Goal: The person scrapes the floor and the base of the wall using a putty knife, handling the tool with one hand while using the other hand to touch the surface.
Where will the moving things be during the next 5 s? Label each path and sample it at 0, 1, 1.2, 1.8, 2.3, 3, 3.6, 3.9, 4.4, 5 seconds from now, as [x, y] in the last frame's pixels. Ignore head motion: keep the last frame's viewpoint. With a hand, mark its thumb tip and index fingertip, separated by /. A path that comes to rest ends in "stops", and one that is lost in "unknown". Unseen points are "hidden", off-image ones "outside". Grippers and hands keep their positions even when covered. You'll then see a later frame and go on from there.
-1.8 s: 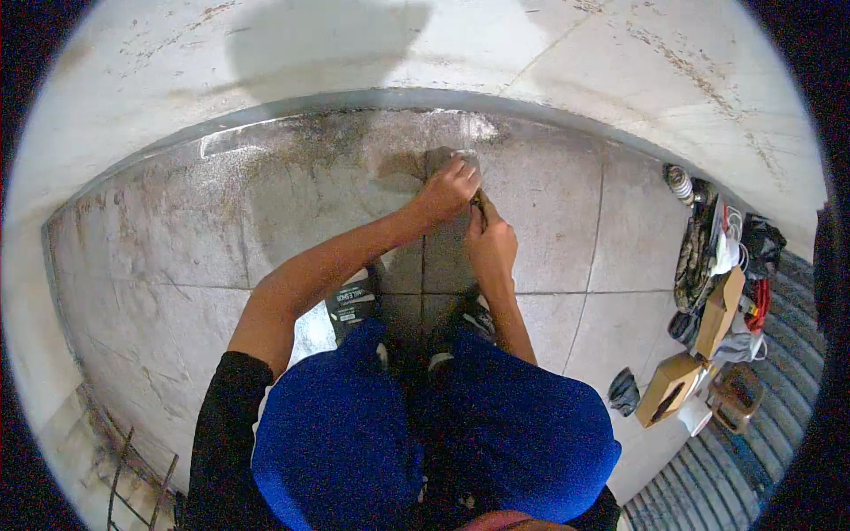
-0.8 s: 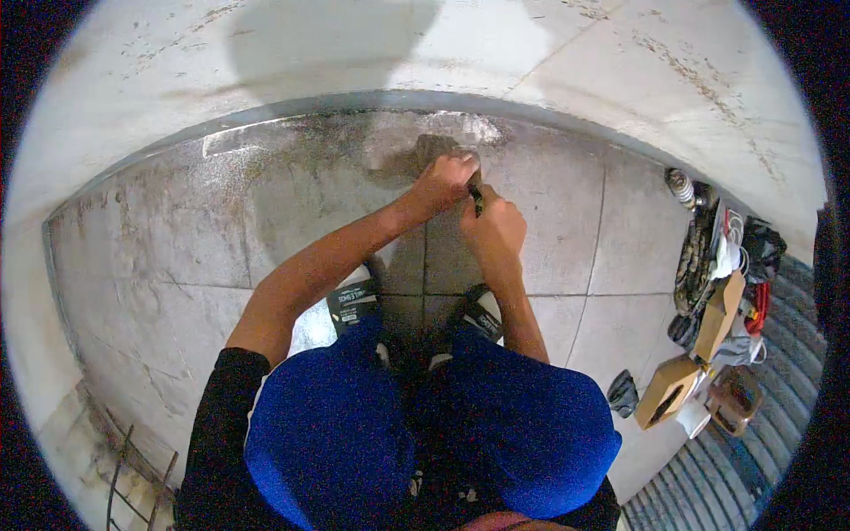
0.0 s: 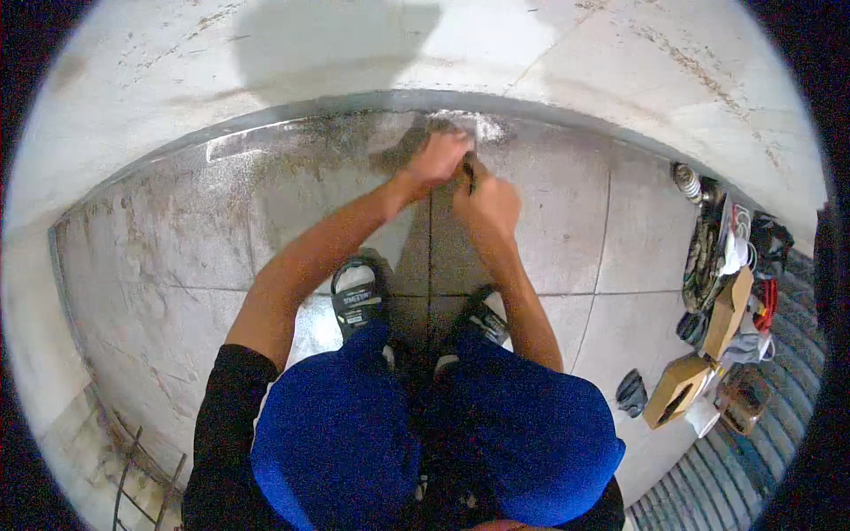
metal putty knife with dark handle: [466, 161] [465, 169] [466, 139] [470, 180] [481, 175] [479, 218] [484, 157] [478, 159] [488, 136] [470, 153]
left hand: [464, 158]/[471, 148] [463, 162]/[467, 152] [463, 146]/[464, 141] [462, 177]/[469, 168] [478, 173]/[478, 165] [478, 212]/[477, 208] [484, 164]/[486, 152] [479, 162]/[481, 150] [478, 145]/[479, 139] [470, 148]/[474, 140]
right hand: [464, 175]/[468, 168] [467, 185]/[470, 177] [468, 165]/[471, 155] [468, 201]/[469, 180] [482, 193]/[484, 186] [481, 231]/[485, 224] [484, 173]/[487, 167] [479, 177]/[481, 172] [490, 153]/[488, 147] [471, 167]/[470, 160]

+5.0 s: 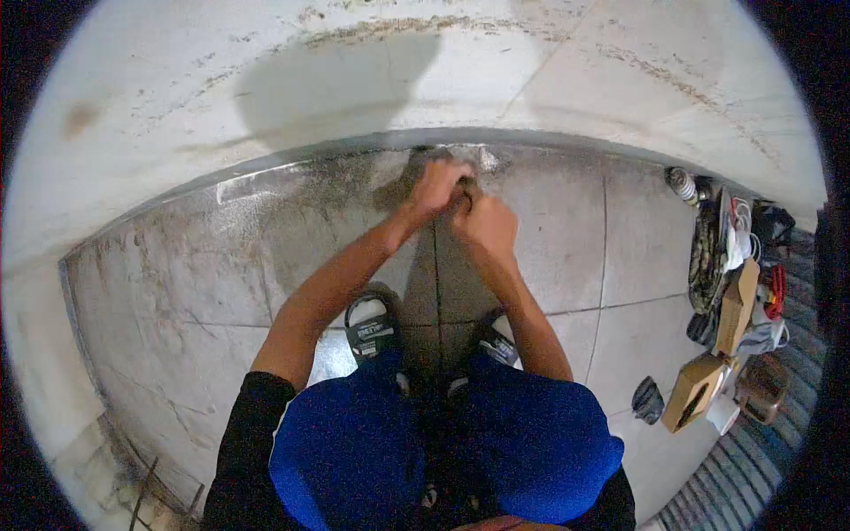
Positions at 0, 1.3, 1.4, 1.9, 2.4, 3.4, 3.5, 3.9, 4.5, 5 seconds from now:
metal putty knife with dark handle: [466, 186] [485, 182] [486, 200] [487, 198] [490, 205] [489, 179] [488, 200] [484, 196] [489, 219] [501, 226]
left hand: [466, 181]/[469, 172] [489, 191]/[489, 178] [486, 201]/[485, 195] [454, 191]/[467, 165] [484, 213]/[494, 196] [481, 185]/[482, 175] [478, 203]/[481, 193] [467, 182]/[481, 164] [466, 217]/[482, 193] [495, 226]/[505, 209]
right hand: [468, 200]/[466, 193] [492, 198]/[491, 191] [489, 218]/[489, 211] [489, 224]/[493, 206] [490, 224]/[493, 213] [490, 196]/[490, 187] [489, 205]/[489, 196] [486, 209]/[489, 200] [498, 233]/[500, 219] [503, 244]/[508, 231]

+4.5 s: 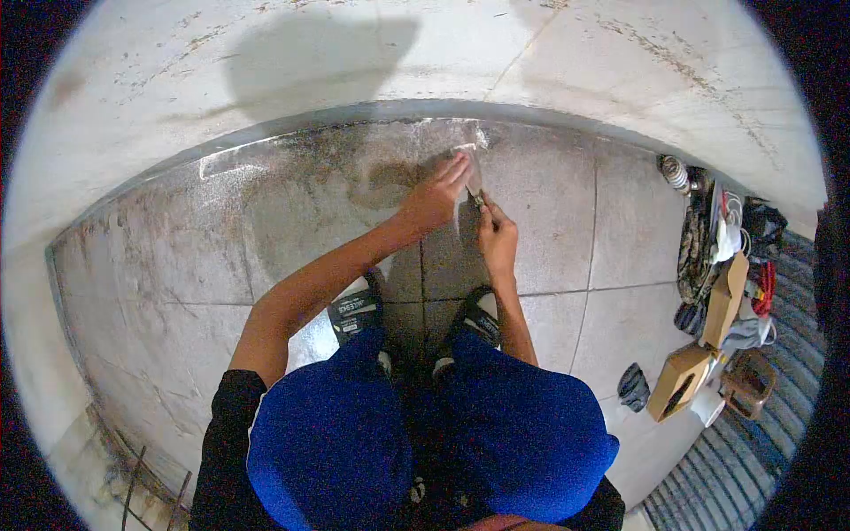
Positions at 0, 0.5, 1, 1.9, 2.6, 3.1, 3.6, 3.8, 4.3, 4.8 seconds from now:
metal putty knife with dark handle: [477, 194] [489, 201] [486, 169] [497, 199] [491, 172] [489, 165] [476, 172] [477, 162] [474, 173] [482, 144]
left hand: [452, 191]/[470, 166] [482, 202]/[493, 185] [472, 174]/[479, 161] [474, 205]/[491, 179] [482, 180]/[491, 166] [477, 173]/[482, 163] [468, 178]/[464, 168] [474, 175]/[470, 166] [471, 175]/[471, 167] [474, 157]/[474, 149]
right hand: [486, 208]/[488, 194] [491, 218]/[496, 205] [487, 181]/[489, 178] [504, 223]/[505, 209] [495, 179]/[497, 179] [495, 170]/[497, 170] [475, 175]/[479, 173] [478, 168]/[481, 165] [478, 180]/[479, 174] [483, 150]/[486, 147]

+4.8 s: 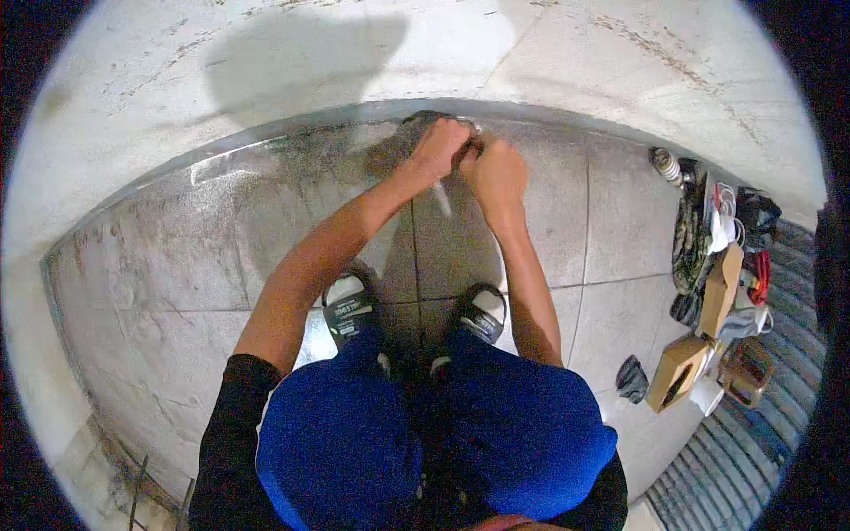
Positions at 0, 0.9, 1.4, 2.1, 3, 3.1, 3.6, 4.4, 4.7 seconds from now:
metal putty knife with dark handle: [473, 142] [477, 177] [476, 160] [476, 159] [473, 151] [472, 169] [475, 164] [472, 151] [459, 166]
left hand: [465, 155]/[465, 148] [463, 182]/[466, 173] [467, 164]/[468, 160] [470, 173]/[467, 159] [467, 156]/[468, 152] [459, 174]/[460, 168] [470, 174]/[468, 164] [460, 164]/[463, 153] [451, 175]/[453, 163]
right hand: [474, 149]/[477, 145] [482, 185]/[484, 184] [480, 166]/[481, 162] [476, 163]/[478, 162] [474, 156]/[475, 150] [472, 175]/[473, 168] [478, 169]/[480, 167] [473, 158]/[475, 147] [457, 177]/[460, 166]

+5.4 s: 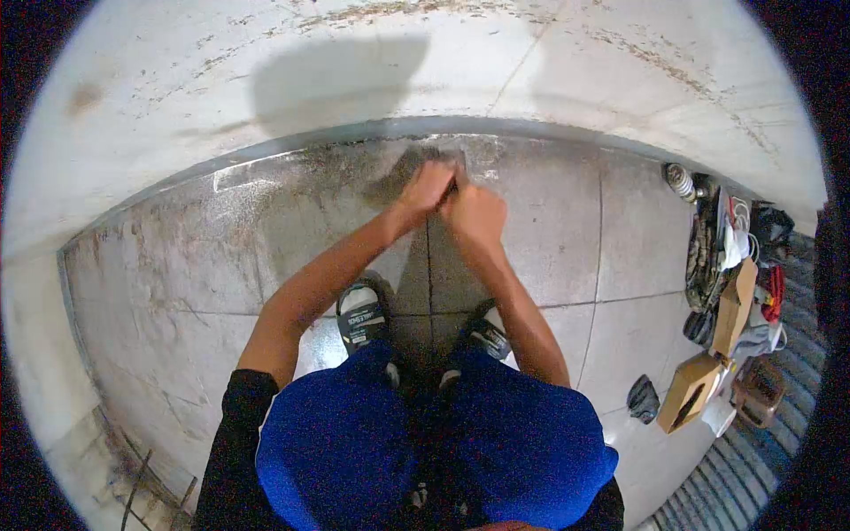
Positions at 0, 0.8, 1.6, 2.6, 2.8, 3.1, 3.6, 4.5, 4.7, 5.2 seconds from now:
metal putty knife with dark handle: [454, 182] [429, 167] [454, 178] [493, 163] [494, 186] [489, 192] [493, 164] [498, 197] [495, 201] [504, 231]
left hand: [460, 189]/[453, 176] [432, 173]/[429, 166] [455, 188]/[454, 182] [488, 169]/[484, 160] [491, 191]/[491, 181] [487, 199]/[487, 185] [494, 180]/[493, 168] [448, 194]/[454, 175] [458, 205]/[462, 191] [452, 222]/[455, 214]
right hand: [453, 192]/[456, 170] [427, 179]/[429, 159] [455, 188]/[458, 176] [495, 174]/[498, 171] [493, 185]/[495, 181] [492, 200]/[494, 195] [494, 172]/[494, 167] [512, 218]/[504, 219] [503, 219]/[497, 230] [512, 249]/[503, 257]

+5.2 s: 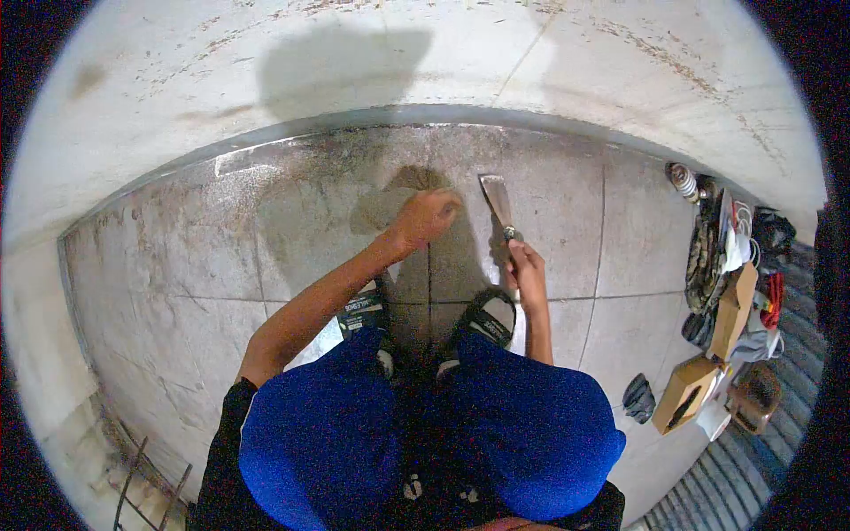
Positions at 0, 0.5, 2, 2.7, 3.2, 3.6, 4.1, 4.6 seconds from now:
metal putty knife with dark handle: [506, 222] [481, 198] [238, 209] [227, 198] [205, 222] [204, 199] [224, 194] [215, 195]
left hand: [454, 211]/[457, 203] [356, 232]/[360, 214] [238, 206]/[253, 210] [226, 188]/[230, 202] [205, 212]/[204, 227] [209, 187]/[205, 207] [222, 188]/[228, 199] [216, 189]/[220, 203]
right hand: [514, 240]/[504, 248] [500, 228]/[471, 228] [239, 228]/[237, 213] [258, 237]/[267, 229] [275, 224]/[282, 217] [281, 216]/[287, 213] [297, 211]/[302, 210] [302, 215]/[305, 212]

